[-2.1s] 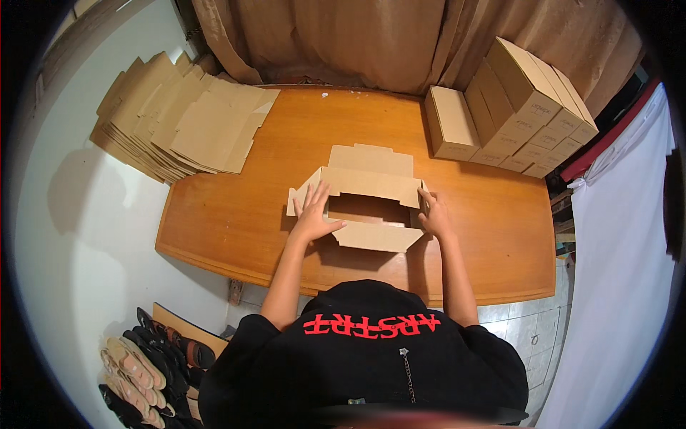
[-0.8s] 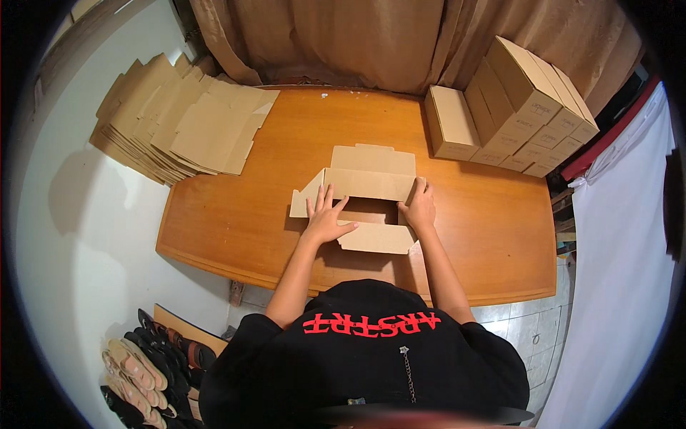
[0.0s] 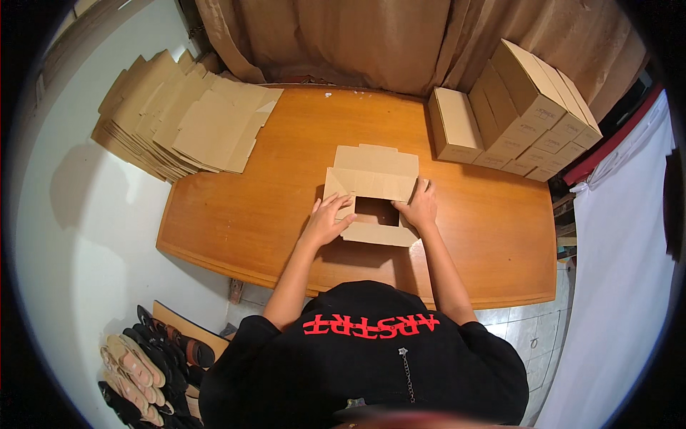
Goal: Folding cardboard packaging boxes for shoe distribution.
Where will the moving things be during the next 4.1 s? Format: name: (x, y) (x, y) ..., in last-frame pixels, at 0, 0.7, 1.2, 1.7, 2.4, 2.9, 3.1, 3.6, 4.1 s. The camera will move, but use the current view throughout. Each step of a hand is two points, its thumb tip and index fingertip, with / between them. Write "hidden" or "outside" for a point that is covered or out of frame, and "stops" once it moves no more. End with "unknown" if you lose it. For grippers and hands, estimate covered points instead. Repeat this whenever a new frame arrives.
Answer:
brown cardboard shoe box: (372, 201) (374, 199) (374, 197) (373, 198) (343, 156) (352, 181) (362, 187) (361, 187) (361, 195)
left hand: (356, 217)/(347, 195) (350, 232)/(347, 213) (348, 201)/(330, 181) (340, 208)/(325, 203) (366, 210)/(362, 184) (374, 231)/(371, 211) (333, 215)/(319, 201) (322, 215)/(319, 210) (320, 214)/(313, 204)
right hand: (397, 204)/(423, 177) (407, 190)/(425, 177) (400, 202)/(424, 179) (404, 196)/(426, 180) (406, 174)/(410, 168) (399, 190)/(408, 185) (408, 192)/(412, 186) (409, 159)/(418, 156) (408, 193)/(410, 185)

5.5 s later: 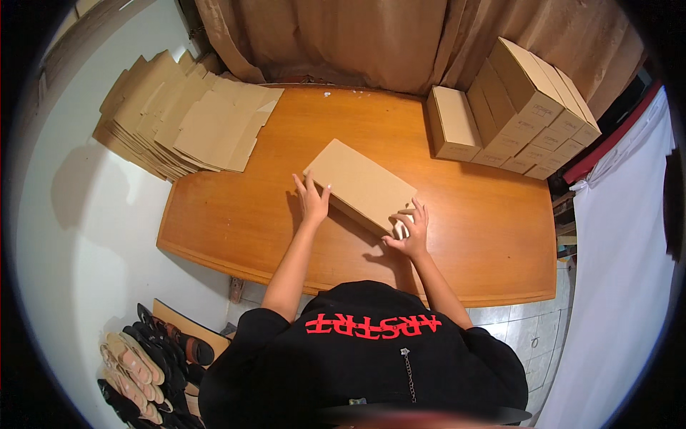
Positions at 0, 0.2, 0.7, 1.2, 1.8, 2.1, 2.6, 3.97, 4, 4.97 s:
brown cardboard shoe box: (360, 187) (360, 184) (402, 126) (461, 103) stops
brown cardboard shoe box: (226, 127) (226, 127) (226, 127) (226, 127) (226, 127) (226, 127) (226, 127) (244, 130) (246, 126) (347, 189)
left hand: (329, 188)/(306, 171) (350, 200)/(319, 191) (405, 177)/(380, 155) (455, 134)/(437, 110) (451, 139)/(440, 113) (401, 179)/(397, 167) (307, 213)/(298, 200) (216, 160)/(220, 158) (214, 160)/(218, 157) (310, 162)/(296, 149)
right hand: (384, 236)/(395, 214) (385, 227)/(410, 190) (406, 187)/(439, 163) (459, 141)/(486, 131) (460, 148)/(487, 135) (412, 177)/(431, 161) (319, 223)/(323, 202) (301, 217)/(304, 190) (302, 216)/(305, 190) (420, 190)/(424, 174)

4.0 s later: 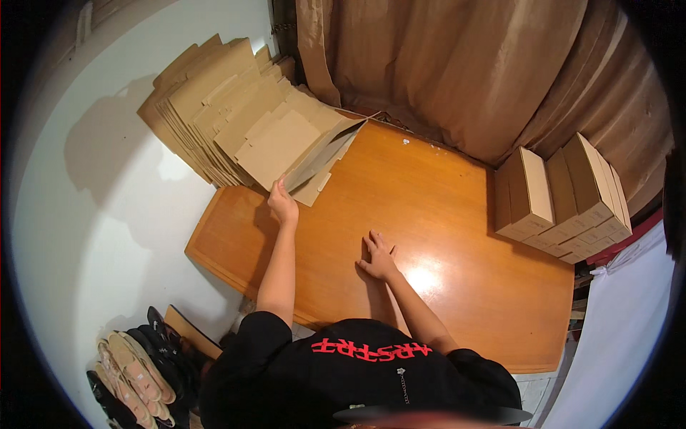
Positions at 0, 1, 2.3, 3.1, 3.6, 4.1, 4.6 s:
brown cardboard shoe box: (319, 153) (419, 252) (423, 261) (424, 266) stops
left hand: (280, 183)/(284, 180) (401, 225)/(384, 203) (394, 293)/(371, 237) (394, 293)/(378, 236) (413, 297)/(408, 253) (414, 297)/(407, 254) (384, 263)/(362, 236)
right hand: (360, 264)/(368, 237) (485, 269)/(492, 254) (470, 272)/(482, 249) (466, 281)/(473, 258) (489, 272)/(488, 272) (455, 270)/(475, 250) (446, 273)/(473, 251)

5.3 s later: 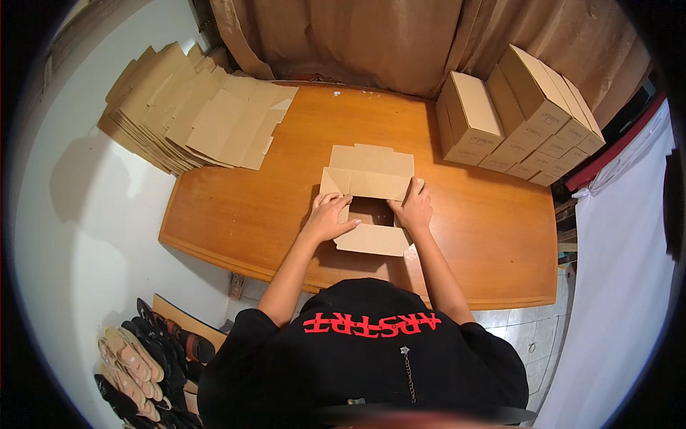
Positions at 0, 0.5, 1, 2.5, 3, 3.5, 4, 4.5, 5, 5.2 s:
brown cardboard shoe box: (369, 203) (369, 201) (369, 197) (387, 171) (388, 188) (397, 189) (396, 188) (398, 188) (397, 186) (389, 187)
left hand: (358, 224)/(349, 199) (346, 246)/(347, 212) (340, 200)/(329, 185) (402, 221)/(393, 190) (423, 238)/(437, 234) (355, 211)/(342, 195) (362, 203)/(352, 191) (371, 203)/(347, 181) (369, 199)/(357, 181) (353, 188)/(349, 170)
right hand: (392, 203)/(416, 179) (394, 198)/(418, 178) (401, 193)/(417, 178) (431, 184)/(431, 179) (442, 196)/(440, 195) (448, 193)/(452, 186) (422, 211)/(438, 195) (420, 213)/(432, 197) (414, 222)/(424, 203) (414, 218)/(428, 198)

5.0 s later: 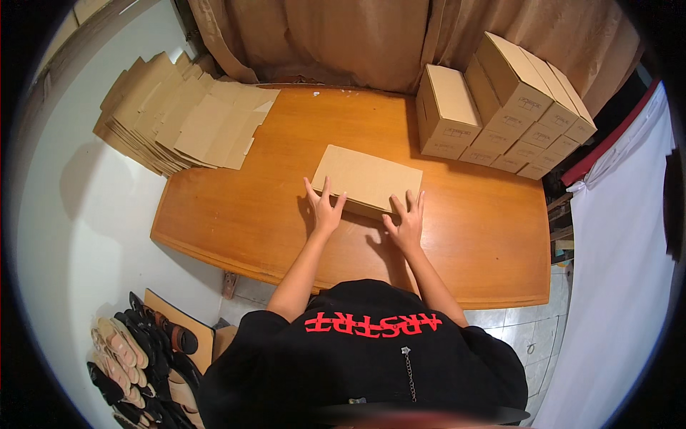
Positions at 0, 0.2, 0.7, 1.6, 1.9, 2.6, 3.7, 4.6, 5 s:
brown cardboard shoe box: (368, 181) (360, 183) (349, 186) (458, 80) stops
brown cardboard shoe box: (223, 124) (223, 124) (223, 124) (223, 124) (223, 124) (223, 124) (223, 124) (244, 122) (261, 131)
left hand: (340, 196)/(328, 178) (325, 186)/(321, 167) (346, 212)/(328, 209) (449, 105)/(428, 80) (447, 114)/(431, 84) (393, 179)/(391, 166) (248, 178)/(230, 167) (214, 161)/(215, 163) (212, 158)/(217, 160)
right hand: (385, 218)/(394, 197) (384, 213)/(398, 192) (383, 217)/(393, 198) (464, 114)/(492, 109) (459, 122)/(486, 113) (402, 178)/(415, 164) (279, 208)/(279, 185) (284, 196)/(289, 180) (326, 147)/(340, 132)

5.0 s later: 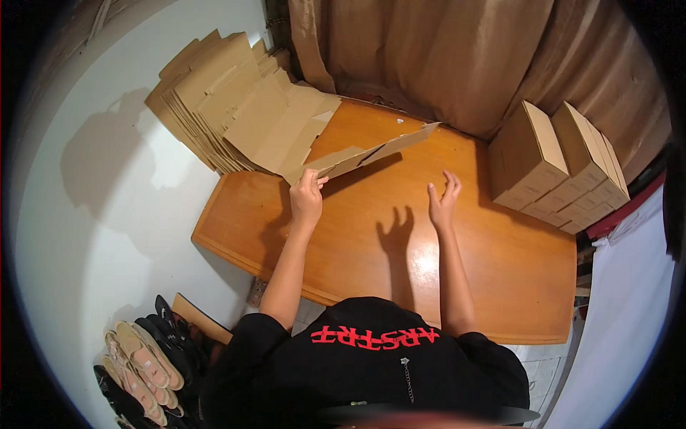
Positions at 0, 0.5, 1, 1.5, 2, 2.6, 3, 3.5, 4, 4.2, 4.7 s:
brown cardboard shoe box: (367, 154) (430, 196) (451, 200) (409, 211) (420, 220) (436, 222) (426, 227) (429, 230) (427, 234) stops
left hand: (315, 173)/(318, 176) (369, 167)/(375, 173) (437, 200)/(404, 189) (406, 217)/(403, 207) (418, 219)/(418, 202) (389, 209)/(382, 185) (365, 212)/(356, 225) (359, 217)/(344, 206) (399, 244)/(382, 209) (400, 258)/(382, 211) (399, 258)/(391, 232)
right hand: (430, 187)/(444, 174) (494, 200)/(506, 191) (491, 232)/(491, 239) (461, 253)/(473, 243) (446, 263)/(454, 249) (494, 231)/(489, 222) (487, 229)/(485, 227) (480, 232)/(484, 221) (467, 252)/(477, 237) (463, 260)/(478, 246) (475, 253)/(481, 231)

